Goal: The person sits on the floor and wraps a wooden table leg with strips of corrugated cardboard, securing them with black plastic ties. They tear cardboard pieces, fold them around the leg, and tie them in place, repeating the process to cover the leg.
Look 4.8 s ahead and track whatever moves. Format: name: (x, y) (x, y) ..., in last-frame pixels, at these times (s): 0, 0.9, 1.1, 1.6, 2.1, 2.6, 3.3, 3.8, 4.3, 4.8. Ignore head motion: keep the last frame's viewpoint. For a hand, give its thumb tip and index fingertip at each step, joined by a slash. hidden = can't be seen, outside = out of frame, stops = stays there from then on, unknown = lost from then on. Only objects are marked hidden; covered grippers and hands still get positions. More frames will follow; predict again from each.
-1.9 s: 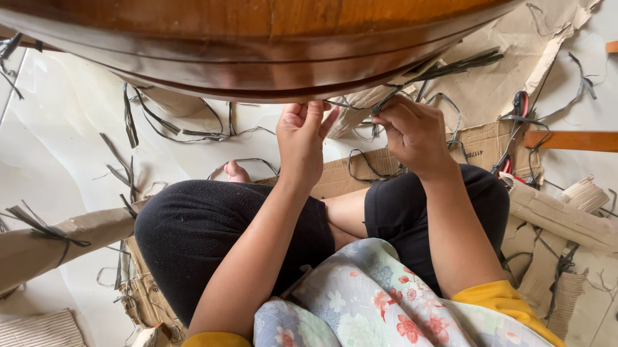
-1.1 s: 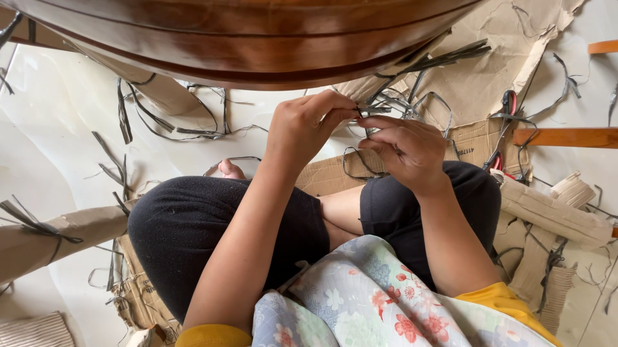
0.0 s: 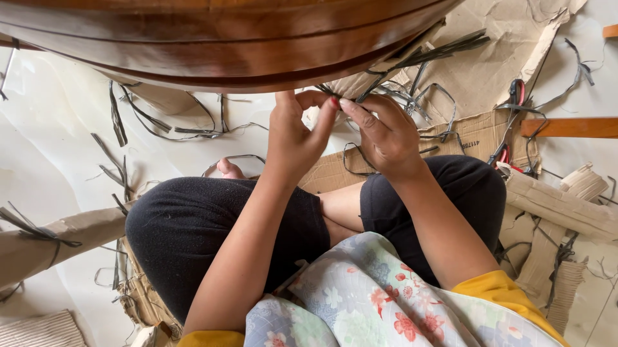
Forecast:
black plastic tie: (344, 98) (345, 106) (345, 106) (343, 111) (344, 107) (354, 96) stops
black plastic tie: hidden hidden hidden hidden hidden hidden hidden hidden (302, 92) (339, 133)
left hand: (328, 103)/(303, 64) (336, 113)/(308, 80) (338, 115)/(315, 89) (341, 125)/(310, 120) (326, 117)/(300, 120) (327, 117)/(305, 107) (302, 138)/(291, 122) (305, 99)/(302, 69) (299, 101)/(297, 91) (326, 144)/(325, 148)
right hand: (354, 108)/(341, 101) (347, 107)/(349, 109) (345, 110)/(348, 110) (343, 120)/(349, 114) (354, 108)/(361, 114) (380, 118)/(395, 98) (373, 108)/(377, 118) (377, 86)/(374, 90) (364, 92)/(374, 107) (352, 131)/(348, 132)

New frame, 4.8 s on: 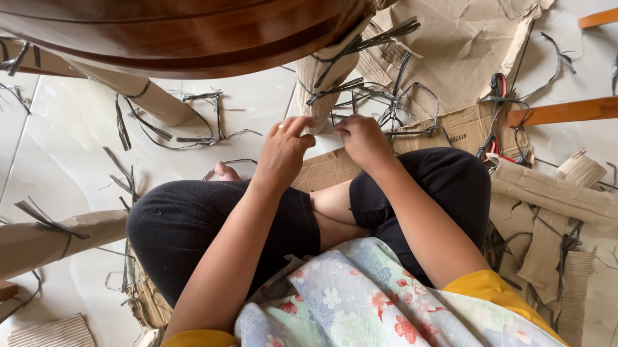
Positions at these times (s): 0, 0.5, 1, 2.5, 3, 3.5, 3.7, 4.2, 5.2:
black plastic tie: (324, 133) (320, 137) (303, 139) (292, 128) (301, 132) (320, 121) (323, 119) (321, 128) (319, 131)
left hand: (312, 143)/(312, 147) (325, 135)/(328, 137) (310, 129)/(316, 125) (270, 118)/(280, 118) (276, 108)/(287, 116) (317, 123)/(319, 123) (318, 123)/(320, 122) (322, 126)/(318, 120) (322, 131)/(317, 123)
right hand: (337, 131)/(334, 132) (321, 139)/(319, 140) (326, 134)/(320, 135) (315, 157)/(318, 160) (334, 119)/(327, 118) (334, 131)/(339, 136) (333, 135)/(338, 141) (320, 141)/(323, 147) (323, 124)/(323, 121)

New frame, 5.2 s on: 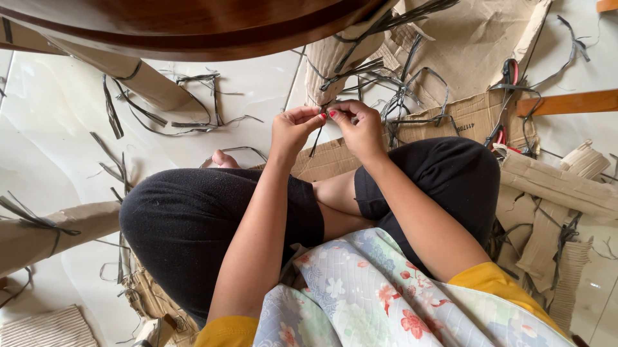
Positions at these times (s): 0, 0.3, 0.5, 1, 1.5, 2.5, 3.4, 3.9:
left hand: (327, 117)/(321, 109) (326, 117)/(321, 108) (324, 118)/(319, 108) (324, 115)/(318, 108) (323, 115)/(320, 110) (326, 115)/(322, 109) (311, 106)/(309, 101) (305, 102)/(303, 97)
right hand: (328, 110)/(329, 107) (323, 107)/(332, 103) (322, 107)/(325, 106) (327, 113)/(324, 106) (332, 120)/(335, 99) (321, 112)/(325, 109) (330, 129)/(328, 122) (336, 125)/(335, 120)

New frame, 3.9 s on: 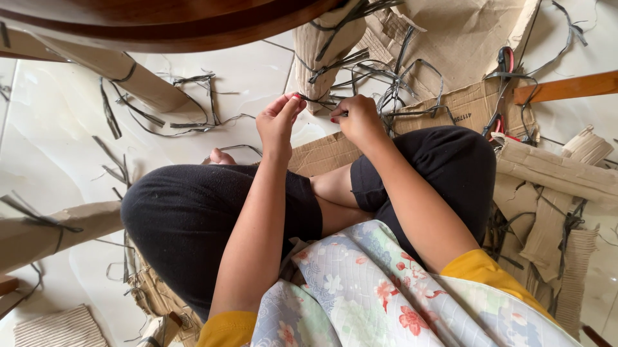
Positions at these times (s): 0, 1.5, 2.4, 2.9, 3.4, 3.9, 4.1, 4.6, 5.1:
tangled bunch of black ties: (395, 85) (395, 85) (398, 98) (405, 103) (604, 167) outside (615, 304) (596, 248) (562, 230)
left hand: (300, 97)/(298, 93) (360, 159)/(360, 164) (372, 116)/(372, 87) (392, 126)/(390, 116) (416, 165)/(422, 158) (534, 257)/(550, 256) (601, 304)/outside (585, 265)/(598, 263) (571, 252)/(565, 236)
right hand: (332, 120)/(331, 115) (388, 170)/(381, 171) (388, 116)/(421, 90) (403, 98)/(391, 102) (574, 164)/(590, 161) (609, 284)/outside (609, 299)/outside (568, 255)/outside (528, 262)/(560, 253)

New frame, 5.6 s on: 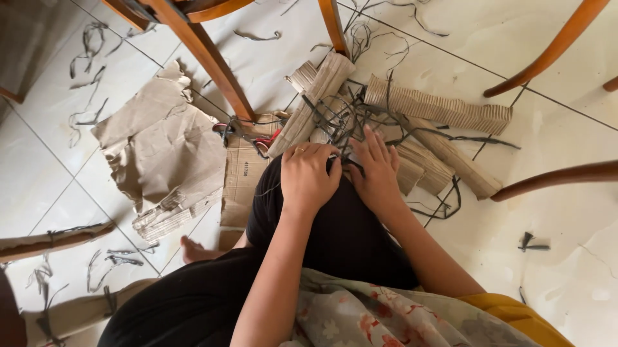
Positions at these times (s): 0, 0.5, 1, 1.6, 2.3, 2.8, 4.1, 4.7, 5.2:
long folded cardboard strip: (309, 106) (309, 106) (309, 106) (309, 106) (309, 106) (309, 106) (309, 106) (336, 98) (318, 54)
black plastic tie: hidden hidden hidden hidden hidden hidden (268, 110) (296, 135) (277, 107)
left hand: (338, 160)/(335, 154) (330, 168)/(324, 170) (327, 123)/(329, 126) (371, 134)/(372, 130) (244, 151)/(248, 143) (204, 109)/(214, 101) (241, 125)/(249, 131) (266, 145)/(273, 140) (261, 120)/(264, 104)
right hand: (351, 167)/(352, 141) (382, 182)/(393, 160) (393, 174)/(409, 154) (400, 172)/(412, 154) (325, 105)/(332, 94) (279, 139)/(287, 130) (280, 87)/(279, 87) (331, 128)/(351, 107) (293, 100)/(320, 78)

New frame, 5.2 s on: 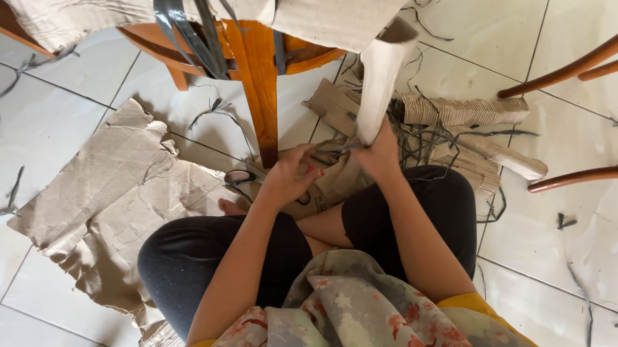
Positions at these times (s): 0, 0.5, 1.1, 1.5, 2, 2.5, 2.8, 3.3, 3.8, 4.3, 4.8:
long folded cardboard strip: (380, 82) (336, 129) (322, 138) (310, 124) (275, 102) (272, 104) (271, 107) (274, 106) (273, 101) (269, 98) (275, 91)
black plastic tie: (333, 150) (310, 186) (321, 185) (326, 158) (285, 131) (287, 132) (300, 130) (336, 107) (294, 109) (224, 77) (255, 140)
left hand: (320, 171)/(314, 149) (303, 170)/(294, 155) (278, 150)/(288, 154) (257, 138)/(259, 135) (244, 105)/(243, 103) (271, 117)/(250, 97) (280, 117)/(249, 96) (280, 118)/(250, 98) (281, 120)/(262, 92) (230, 79)/(242, 76) (259, 113)/(256, 105)
right hand: (352, 139)/(377, 109) (306, 176)/(318, 137) (296, 181)/(299, 132) (301, 141)/(310, 124) (283, 111)/(312, 89) (285, 120)/(283, 98) (306, 140)/(301, 116) (340, 114)/(326, 103) (270, 114)/(277, 77) (265, 111)/(272, 71) (277, 106)/(299, 86)

